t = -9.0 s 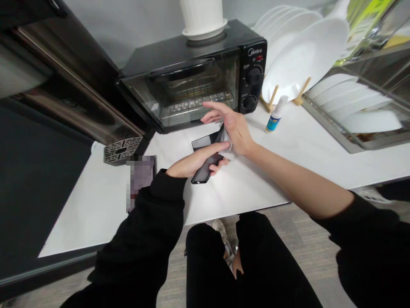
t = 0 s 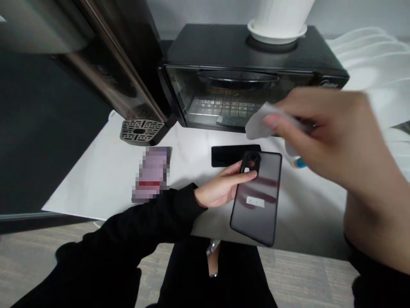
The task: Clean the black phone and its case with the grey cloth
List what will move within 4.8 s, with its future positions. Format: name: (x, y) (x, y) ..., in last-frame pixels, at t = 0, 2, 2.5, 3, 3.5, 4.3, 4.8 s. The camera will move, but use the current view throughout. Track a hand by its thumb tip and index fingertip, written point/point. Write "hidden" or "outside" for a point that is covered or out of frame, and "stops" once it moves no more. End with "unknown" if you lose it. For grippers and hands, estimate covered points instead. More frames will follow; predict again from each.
dark translucent phone case: (257, 197) (231, 163) (230, 173) (257, 228) (233, 180) (240, 186) (244, 192)
grey cloth: (269, 123) (218, 156) (218, 184) (249, 181) (234, 197) (243, 198) (255, 180)
left hand: (258, 173)/(260, 166) (227, 140)/(253, 137) (221, 166)/(243, 154) (234, 181)/(254, 165) (231, 179)/(250, 167) (229, 182)/(248, 168) (233, 186)/(249, 172)
right hand: (265, 133)/(254, 132) (217, 157)/(221, 118) (220, 189)/(222, 151) (241, 188)/(254, 155) (235, 198)/(249, 164) (234, 199)/(252, 167) (246, 197)/(268, 162)

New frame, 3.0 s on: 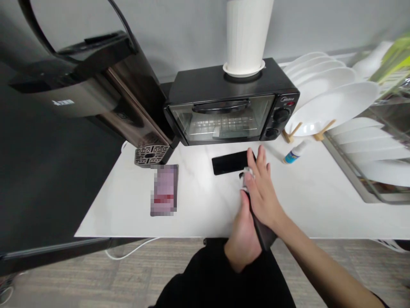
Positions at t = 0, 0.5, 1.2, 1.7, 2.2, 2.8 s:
dark translucent phone case: (259, 218) (234, 182) (240, 186) (244, 190) (247, 207) (244, 186)
grey cloth: (245, 180) (235, 194) (242, 193) (248, 177) (250, 188) (290, 197)
left hand: (234, 182)/(249, 167) (232, 181)/(246, 169) (230, 183)/(244, 170) (234, 186)/(246, 173) (232, 186)/(248, 171) (258, 200)/(265, 184)
right hand: (240, 187)/(245, 159) (237, 195)/(242, 166) (236, 197)/(245, 168) (244, 192)/(255, 162) (240, 195)/(250, 164) (308, 188)/(299, 165)

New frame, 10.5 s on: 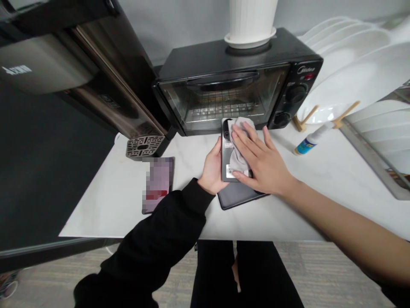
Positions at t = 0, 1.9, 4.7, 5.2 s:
black phone: (234, 151) (242, 163) hidden (235, 147)
grey cloth: (240, 147) (246, 149) (230, 163) (230, 160)
left hand: (224, 137)/(243, 130) (233, 143)/(248, 136) unknown
right hand: (231, 175)/(229, 134) (242, 157)/(241, 124) (229, 178)/(217, 149) (229, 178)/(216, 151)

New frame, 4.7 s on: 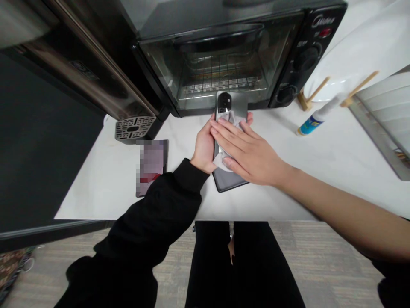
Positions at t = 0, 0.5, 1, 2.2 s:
black phone: hidden (231, 127) hidden (238, 136)
grey cloth: (225, 144) (226, 141) (229, 132) (233, 138)
right hand: (224, 160)/(211, 127) (224, 160)/(210, 130) (221, 161)/(214, 125) (222, 161)/(219, 118)

